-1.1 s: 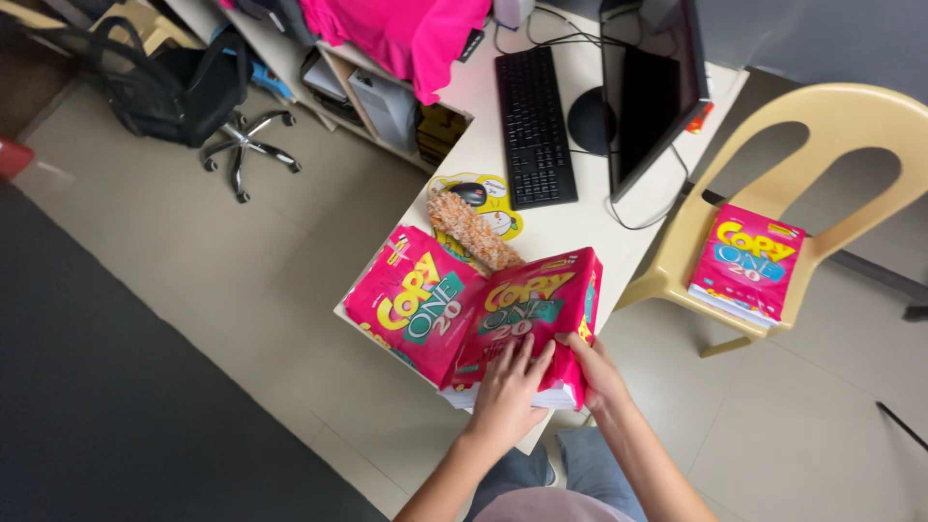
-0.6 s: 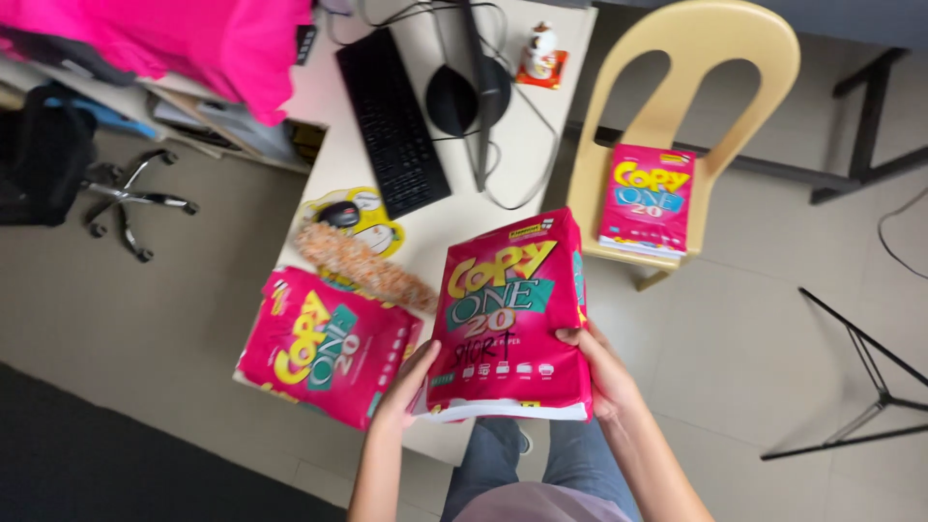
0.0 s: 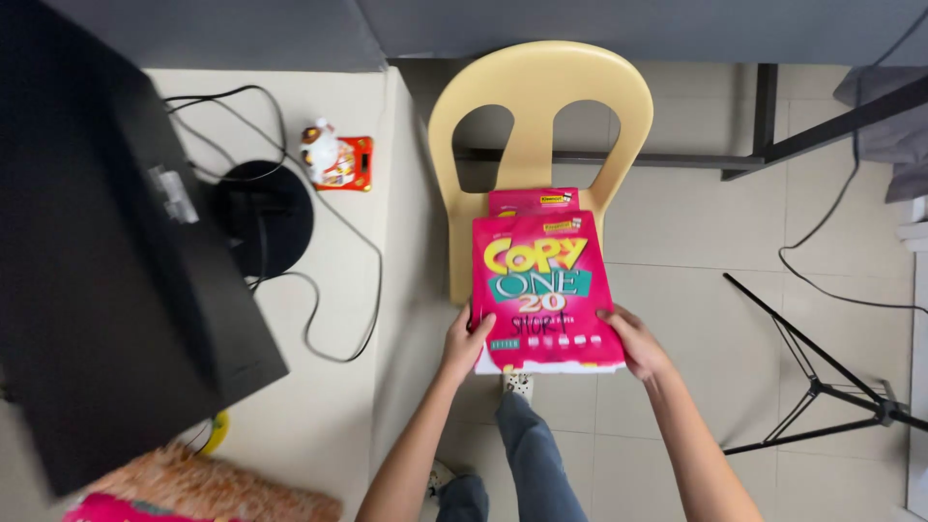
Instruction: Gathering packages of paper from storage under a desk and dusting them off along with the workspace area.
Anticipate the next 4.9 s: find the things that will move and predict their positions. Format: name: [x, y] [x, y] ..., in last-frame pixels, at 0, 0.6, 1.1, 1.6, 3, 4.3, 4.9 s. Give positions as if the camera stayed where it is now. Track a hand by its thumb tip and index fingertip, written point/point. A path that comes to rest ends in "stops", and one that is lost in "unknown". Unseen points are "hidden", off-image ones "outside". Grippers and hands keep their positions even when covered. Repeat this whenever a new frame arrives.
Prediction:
pink Copy One paper pack marked SHORT: [544, 291] [520, 217] [507, 234] stops
pink Copy One paper pack marked LONG: [123, 512] [123, 512] [123, 512] [123, 512] [202, 503] outside outside
fluffy orange and white duster: [218, 487] [218, 487] [218, 487] [218, 487] [204, 413] [129, 503] [225, 452]
left hand: [492, 317]/[483, 297] [489, 267]/[471, 239] [477, 348]/[475, 327] outside/[237, 507] outside outside outside
right hand: [601, 313]/[590, 306] [568, 246]/[564, 233] [486, 342]/[482, 314] [284, 482]/[261, 441] [257, 432]/[261, 396] outside [291, 456]/[285, 445]

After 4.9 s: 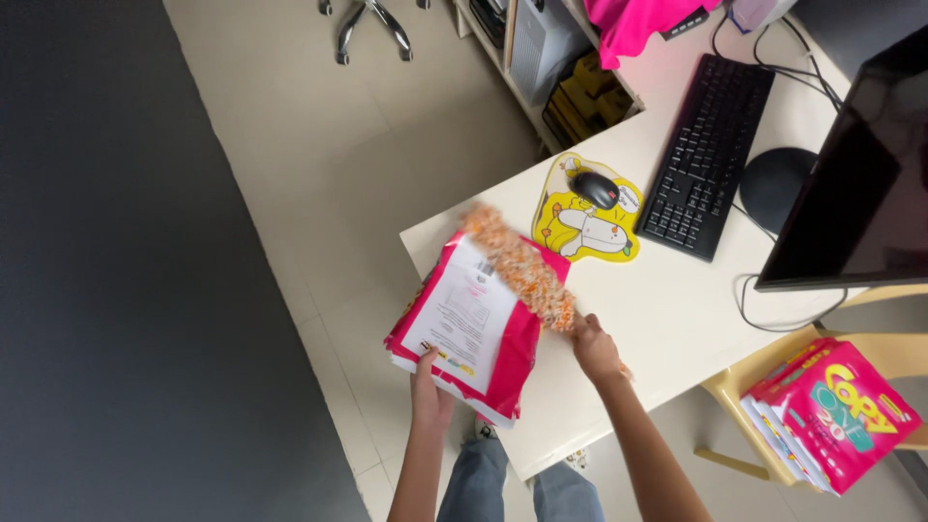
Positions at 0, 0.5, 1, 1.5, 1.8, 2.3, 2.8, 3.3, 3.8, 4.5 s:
pink Copy One paper pack marked LONG: [476, 322] [482, 316] [549, 276] [566, 337] [588, 372] [723, 471] [846, 426] [816, 365] [854, 386] [854, 386]
fluffy orange and white duster: [534, 283] [557, 268] [565, 261] stops
left hand: [434, 350]/[434, 333] [449, 348]/[443, 323] [529, 357]/[524, 313] [552, 444]/[578, 377] [492, 344]/[497, 346] [634, 419]/[630, 396] [805, 395]/[795, 379] [748, 355]/[754, 335] [754, 396]/[757, 362] [601, 453]/[595, 413]
right hand: [569, 335]/[569, 324] [581, 332]/[579, 307] [585, 318]/[571, 306] [592, 357]/[596, 327] [628, 388]/[634, 342] [783, 521]/[768, 485] [869, 479]/[859, 459] [813, 413]/[819, 413] [780, 408]/[829, 397] [620, 459]/[639, 403]

